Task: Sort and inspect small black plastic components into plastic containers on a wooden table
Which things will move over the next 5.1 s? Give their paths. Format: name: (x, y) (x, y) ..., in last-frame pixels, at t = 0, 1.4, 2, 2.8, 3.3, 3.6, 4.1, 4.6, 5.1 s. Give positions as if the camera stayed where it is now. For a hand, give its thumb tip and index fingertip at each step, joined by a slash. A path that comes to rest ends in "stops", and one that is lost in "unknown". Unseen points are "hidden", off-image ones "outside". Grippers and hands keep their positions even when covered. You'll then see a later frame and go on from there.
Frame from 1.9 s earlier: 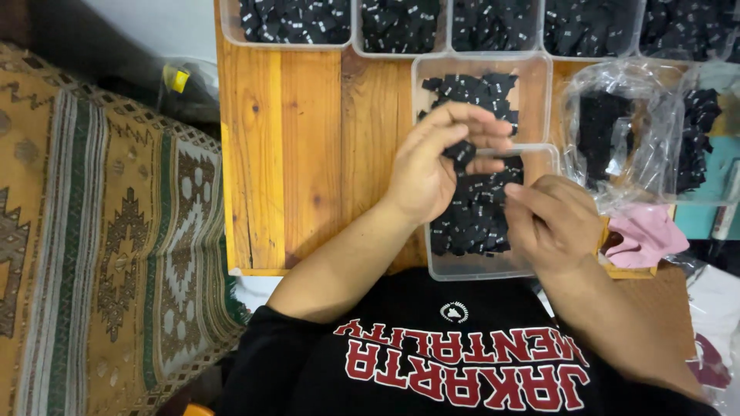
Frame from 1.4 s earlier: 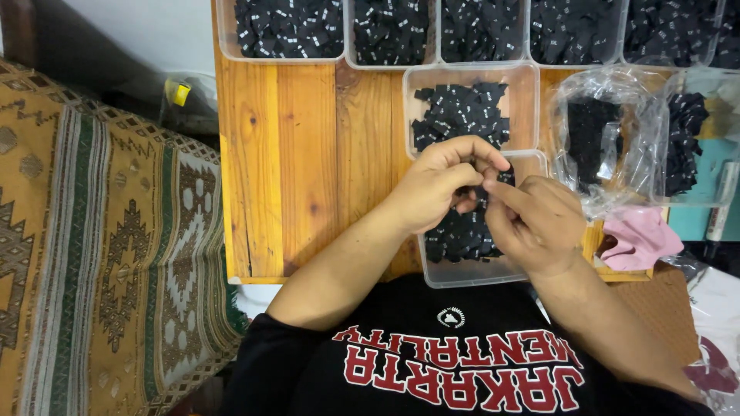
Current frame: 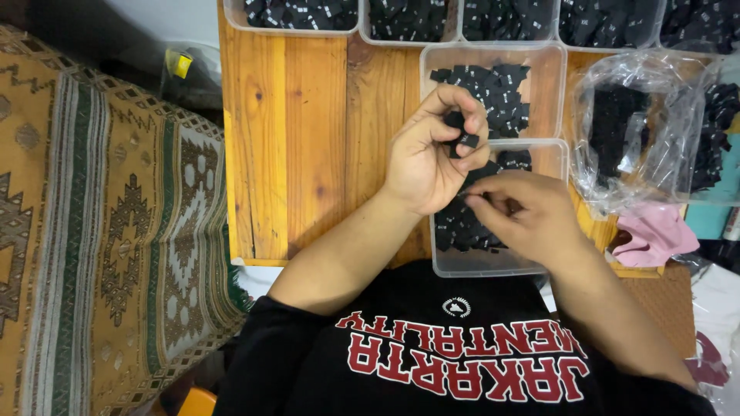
handful of small black pieces: (459, 134) (464, 150) (467, 148) (465, 148) (467, 150) (469, 150) (474, 159) (424, 121) (449, 95)
left hand: (458, 137)/(472, 107) (470, 126)/(490, 129) (463, 121)/(489, 127) (463, 120)/(489, 128) (466, 123)/(493, 130) (469, 123)/(500, 133) (475, 120)/(518, 135) (408, 82)/(449, 92) (420, 36)/(487, 49)
right hand: (473, 196)/(470, 190) (532, 180)/(527, 173) (521, 239)/(508, 230) (489, 239)/(493, 232) (498, 244)/(499, 238) (509, 232)/(502, 225) (488, 184)/(495, 170) (541, 181)/(547, 178) (506, 221)/(512, 213)

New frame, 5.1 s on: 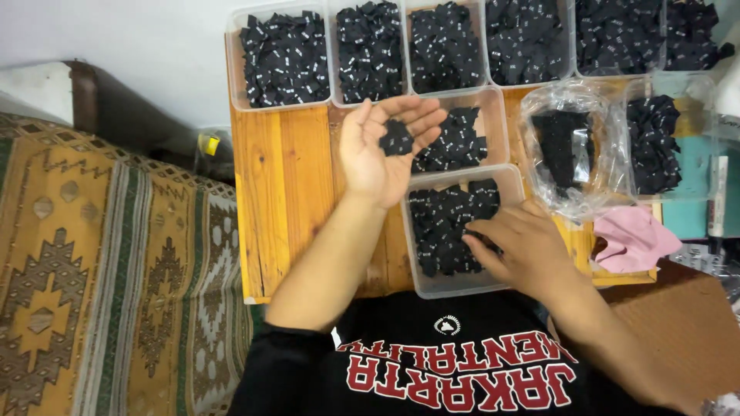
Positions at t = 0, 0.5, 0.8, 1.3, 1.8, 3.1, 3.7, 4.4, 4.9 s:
left hand: (365, 99)/(417, 101) (436, 117)/(472, 70) (423, 140)/(435, 131) (387, 147)/(394, 138) (385, 148)/(390, 139) (430, 178)/(438, 179) (405, 154)/(414, 151) (406, 155)/(413, 153) (415, 160)/(420, 158)
right hand: (467, 234)/(472, 227) (469, 244)/(472, 235) (514, 218)/(516, 205) (527, 194)/(530, 186) (486, 210)/(488, 193) (473, 229)/(465, 219) (470, 258)/(457, 238) (477, 238)/(467, 228) (457, 226)/(464, 217)

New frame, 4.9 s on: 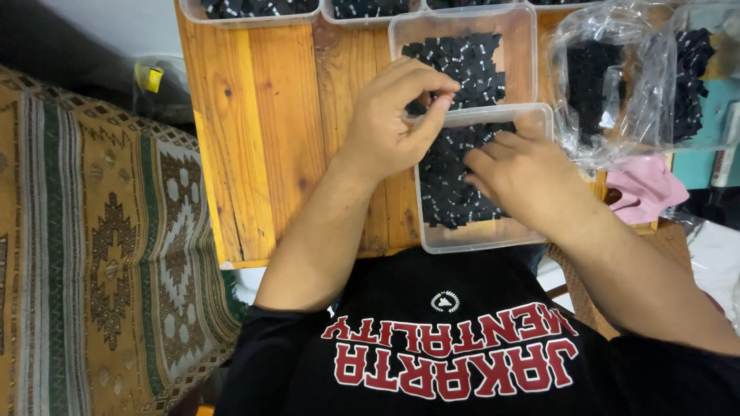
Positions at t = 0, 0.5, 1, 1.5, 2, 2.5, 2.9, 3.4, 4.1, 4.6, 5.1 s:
small stack of flat black pieces: hidden hidden hidden (482, 145) (474, 136) (456, 100) (455, 98) (465, 111) (474, 132) (463, 117) (462, 117)
left hand: (449, 95)/(456, 92) (448, 99)/(455, 90) (451, 99)/(458, 92) (475, 145)/(489, 108) (473, 145)/(485, 104) (454, 107)/(460, 80) (454, 109)/(459, 84) (460, 118)/(470, 92) (469, 142)/(491, 97) (460, 121)/(477, 97) (458, 117)/(473, 89)
right hand: (471, 179)/(480, 169) (505, 194)/(504, 194) (482, 191)/(492, 195) (487, 147)/(485, 143) (494, 132)/(496, 109) (498, 201)/(486, 190) (484, 196)/(476, 196) (482, 190)/(485, 186) (479, 128)/(482, 122) (505, 191)/(496, 182) (516, 189)/(496, 173)

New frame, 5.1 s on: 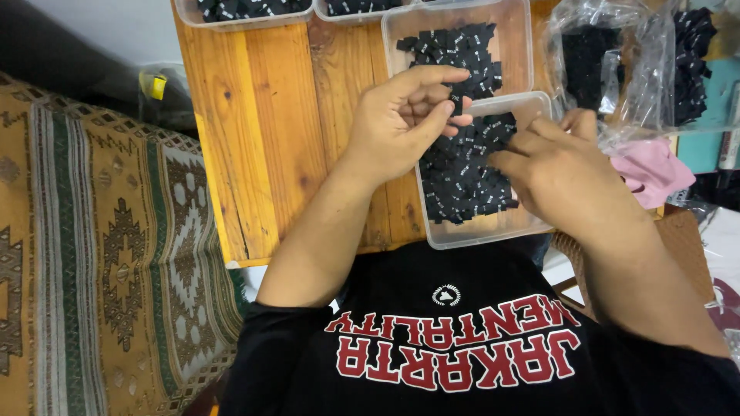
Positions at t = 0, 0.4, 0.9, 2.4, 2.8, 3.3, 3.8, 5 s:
small stack of flat black pieces: (456, 105) (455, 105) (462, 109) (472, 120) (472, 121) (474, 120) (450, 90) (450, 95)
left hand: (452, 105)/(465, 77) (452, 106)/(467, 80) (457, 116)/(474, 89) (469, 131)/(479, 84) (470, 133)/(481, 88) (471, 133)/(483, 88) (451, 101)/(451, 68) (448, 99)/(445, 61)
right hand: (515, 178)/(494, 162) (499, 186)/(523, 193) (490, 196)/(501, 197) (523, 201)/(529, 200) (491, 198)/(497, 200) (497, 190)/(500, 185) (515, 398)/outside (536, 392)/(503, 403)

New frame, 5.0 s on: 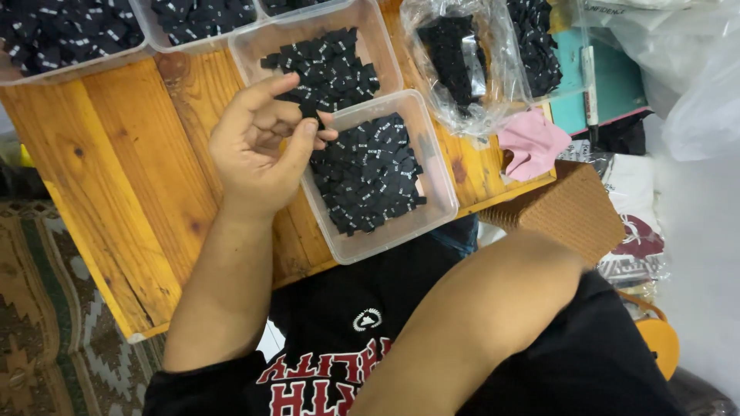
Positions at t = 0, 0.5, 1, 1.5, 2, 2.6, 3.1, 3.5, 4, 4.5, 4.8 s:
small stack of flat black pieces: (311, 114) (316, 120) (317, 123) (321, 124) (319, 123) (317, 117) (316, 119) (325, 122) (352, 143) (353, 141) (357, 138)
left hand: (312, 118)/(293, 81) (319, 127)/(301, 94) (319, 130)/(307, 100) (323, 132)/(314, 105) (320, 128)/(310, 102) (321, 125)/(309, 98) (317, 126)/(306, 98) (326, 132)/(321, 102) (346, 152)/(352, 115) (352, 156)/(347, 101) (345, 148)/(340, 98)
right hand: outside (429, 327)/(444, 316) (405, 174)/(388, 160) (409, 206)/(376, 170) (379, 186)/(361, 181) (396, 178)/(372, 168) (367, 166)/(346, 165) (369, 172)/(369, 167) (379, 161)/(377, 155) (363, 152)/(378, 152) (370, 157)/(369, 134)

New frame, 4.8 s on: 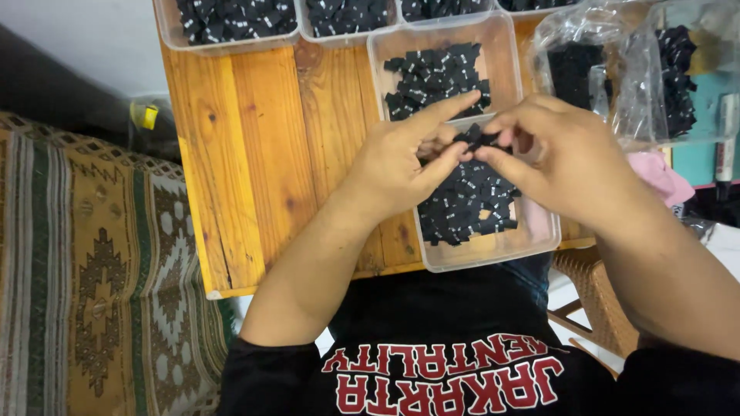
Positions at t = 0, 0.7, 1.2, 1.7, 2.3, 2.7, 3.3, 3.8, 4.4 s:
small stack of flat black pieces: (475, 139) (461, 125) stops
left hand: (461, 147)/(474, 95) (453, 130)/(462, 88) (454, 130)/(460, 87) (453, 129)/(461, 87) (450, 129)/(457, 85) (454, 132)/(463, 87) stops
right hand: (482, 160)/(485, 138) (470, 212)/(436, 201) (498, 175)/(467, 141) (481, 194)/(466, 185) (444, 188)/(443, 168) (456, 235)/(424, 209) (504, 178)/(471, 154) (487, 196)/(464, 189) (458, 206)/(460, 202)

